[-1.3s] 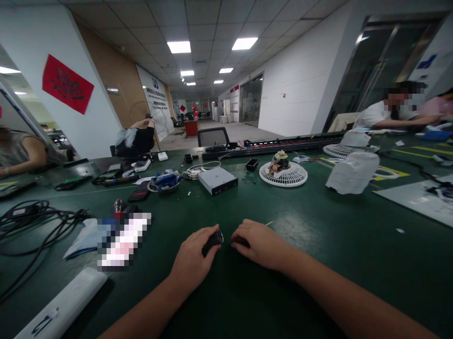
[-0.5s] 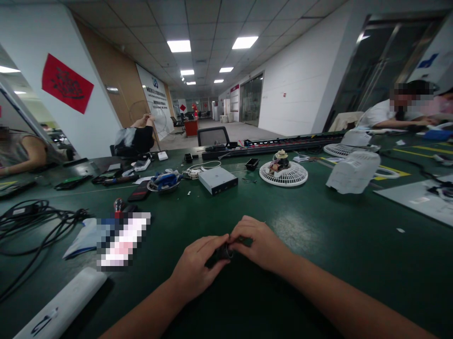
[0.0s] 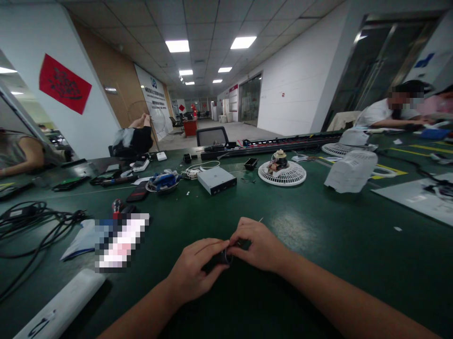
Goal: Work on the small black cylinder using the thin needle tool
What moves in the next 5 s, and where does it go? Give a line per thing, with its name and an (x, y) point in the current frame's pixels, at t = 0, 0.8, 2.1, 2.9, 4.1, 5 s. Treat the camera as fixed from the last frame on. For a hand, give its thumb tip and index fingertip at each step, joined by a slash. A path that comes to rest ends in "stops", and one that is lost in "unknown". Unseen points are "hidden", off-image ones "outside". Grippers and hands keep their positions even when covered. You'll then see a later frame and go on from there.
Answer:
small black cylinder: (219, 258) (208, 241) (206, 239) (206, 238) (213, 247) (216, 247)
thin needle tool with red-tipped handle: (247, 238) (242, 222) (240, 222) (276, 221) (241, 242) (243, 226)
small round end cap: (227, 256) (217, 236) hidden hidden (224, 244) (223, 245)
left hand: (224, 264)/(232, 245) (213, 244)/(214, 222) (210, 239)/(215, 228) (209, 240)/(213, 227) (217, 249)/(226, 237) (218, 252)/(225, 237)
right hand: (228, 253)/(230, 249) (246, 214)/(240, 214) (243, 218)/(239, 222) (245, 221)/(250, 216) (226, 249)/(224, 248) (239, 232)/(230, 227)

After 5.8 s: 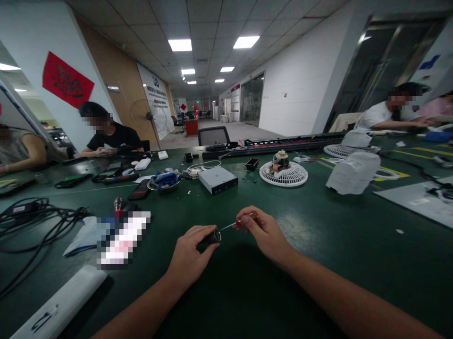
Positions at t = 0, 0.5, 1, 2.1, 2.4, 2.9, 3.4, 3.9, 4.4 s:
small black cylinder: (209, 240) (207, 240) (207, 241) (210, 242) (211, 246) (217, 250) (214, 241) (211, 242) (208, 238)
thin needle tool with red-tipped handle: (236, 223) (236, 221) (234, 227) (243, 236) (244, 241) (243, 241) (245, 223) (238, 225) (238, 223)
small round end cap: (218, 235) (216, 235) (217, 237) (220, 241) (220, 243) (225, 249) (220, 239) (219, 239) (217, 233)
left hand: (215, 244)/(219, 228) (213, 243)/(218, 227) (213, 244)/(218, 229) (213, 248)/(220, 230) (218, 251)/(223, 229) (222, 255)/(229, 237) (217, 245)/(221, 228) (216, 247)/(220, 227) (212, 240)/(216, 224)
right hand: (240, 216)/(237, 221) (239, 214)/(237, 220) (235, 223)/(231, 226) (225, 244)/(218, 242) (226, 246)/(220, 243) (227, 247)/(227, 249) (241, 224)/(231, 218) (240, 218)/(235, 222) (240, 215)/(236, 220)

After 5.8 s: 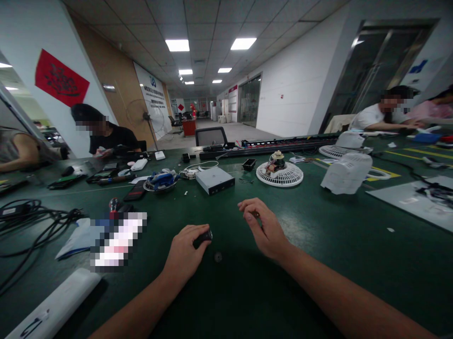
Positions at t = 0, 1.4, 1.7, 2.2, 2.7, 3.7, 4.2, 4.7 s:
small black cylinder: (203, 238) (208, 246) (214, 248) (214, 252) (215, 257) (215, 247) (207, 240) (208, 239)
thin needle tool with red-tipped handle: (255, 216) (239, 242) (239, 242) (242, 236) (243, 239) (239, 228) (236, 222) (235, 225)
small round end cap: (218, 256) (218, 242) (221, 248) (223, 250) (224, 253) (222, 242) (214, 236) (214, 237)
left hand: (206, 240)/(211, 225) (213, 250)/(219, 231) (217, 252)/(223, 235) (220, 257)/(227, 238) (221, 260)/(230, 244) (217, 248)/(225, 235) (212, 243)/(215, 226) (213, 244)/(216, 229)
right hand: (245, 213)/(241, 218) (220, 249)/(218, 247) (223, 245)/(222, 247) (223, 249)/(226, 245) (224, 251)/(227, 249) (238, 232)/(226, 229) (241, 214)/(235, 219) (237, 217)/(233, 223)

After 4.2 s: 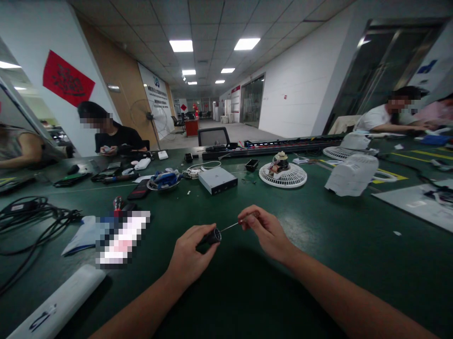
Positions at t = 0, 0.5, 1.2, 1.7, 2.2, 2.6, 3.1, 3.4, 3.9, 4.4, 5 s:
small black cylinder: (210, 239) (211, 239) (210, 240) (207, 237) (205, 236) (214, 248) (223, 258) (220, 250) (211, 245) (209, 242) (207, 240)
thin needle tool with red-tipped handle: (239, 222) (238, 225) (238, 224) (241, 233) (245, 241) (243, 239) (242, 239) (240, 230) (239, 225) (235, 222) (240, 220)
small round end cap: (218, 235) (218, 236) (224, 264) (224, 264) (225, 250) (225, 243) (229, 257) (227, 246) (220, 239) (218, 236) (227, 239)
left hand: (215, 243)/(218, 226) (216, 243)/(219, 229) (215, 243)/(220, 229) (210, 238)/(215, 227) (208, 238)/(213, 227) (219, 251)/(226, 236) (225, 261)/(235, 251) (223, 253)/(230, 241) (216, 246)/(222, 231) (215, 243)/(220, 229) (210, 241)/(216, 229)
right hand: (245, 214)/(238, 219) (240, 217)/(236, 223) (239, 215)/(237, 221) (235, 241)/(227, 242) (224, 257)/(221, 255) (228, 242)/(225, 243) (230, 251)/(231, 245) (236, 242)/(224, 230) (243, 216)/(237, 223) (236, 215)/(234, 219) (239, 216)/(235, 219)

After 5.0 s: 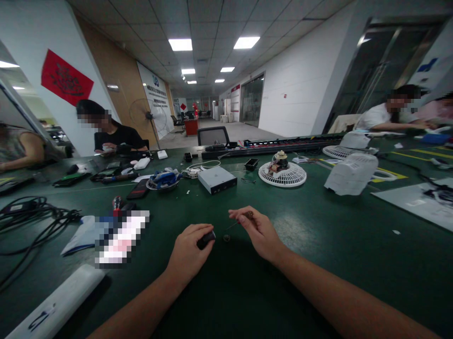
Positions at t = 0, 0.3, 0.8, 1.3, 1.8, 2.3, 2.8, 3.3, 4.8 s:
small black cylinder: (206, 239) (201, 236) (201, 236) (213, 248) (211, 245) (213, 249) (219, 253) (215, 248) (213, 246)
thin needle tool with red-tipped handle: (239, 219) (248, 219) (248, 233) (239, 239) (239, 242) (240, 245) (240, 240) (245, 235) (239, 222)
small round end cap: (226, 238) (226, 239) (224, 240) (222, 242) (221, 241) (223, 246) (225, 252) (220, 247) (220, 242)
left hand: (210, 241)/(215, 228) (205, 235)/(210, 224) (205, 237)/(209, 225) (219, 251)/(226, 232) (217, 248)/(221, 228) (219, 250)/(223, 230) (220, 259)/(231, 244) (221, 253)/(224, 237) (217, 248)/(221, 231)
right hand: (238, 216)/(234, 219) (220, 235)/(218, 221) (224, 247)/(224, 242) (225, 244)/(221, 239) (231, 240)/(221, 241) (227, 245)/(223, 248) (228, 250)/(227, 245) (226, 247)/(222, 247) (243, 211)/(238, 217)

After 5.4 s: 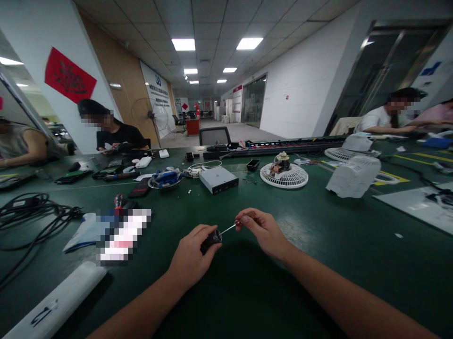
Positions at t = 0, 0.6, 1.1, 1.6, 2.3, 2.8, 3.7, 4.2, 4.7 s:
small black cylinder: (211, 241) (212, 237) (213, 229) (208, 225) (207, 228) (212, 230) (215, 234) stops
thin needle tool with red-tipped handle: (237, 224) (233, 223) (231, 223) (240, 209) (250, 226) (230, 227) (233, 228) stops
left hand: (217, 243)/(220, 227) (214, 241)/(217, 230) (218, 232)/(216, 231) (214, 226)/(215, 222) (211, 233)/(213, 225) (216, 236)/(218, 228) (219, 241)/(222, 232) stops
right hand: (240, 217)/(236, 221) (234, 216)/(231, 221) (225, 226)/(226, 221) (241, 197)/(238, 207) (222, 236)/(222, 233) (222, 231)/(218, 228) (223, 240)/(220, 235) (223, 234)/(223, 229) (224, 233)/(222, 235)

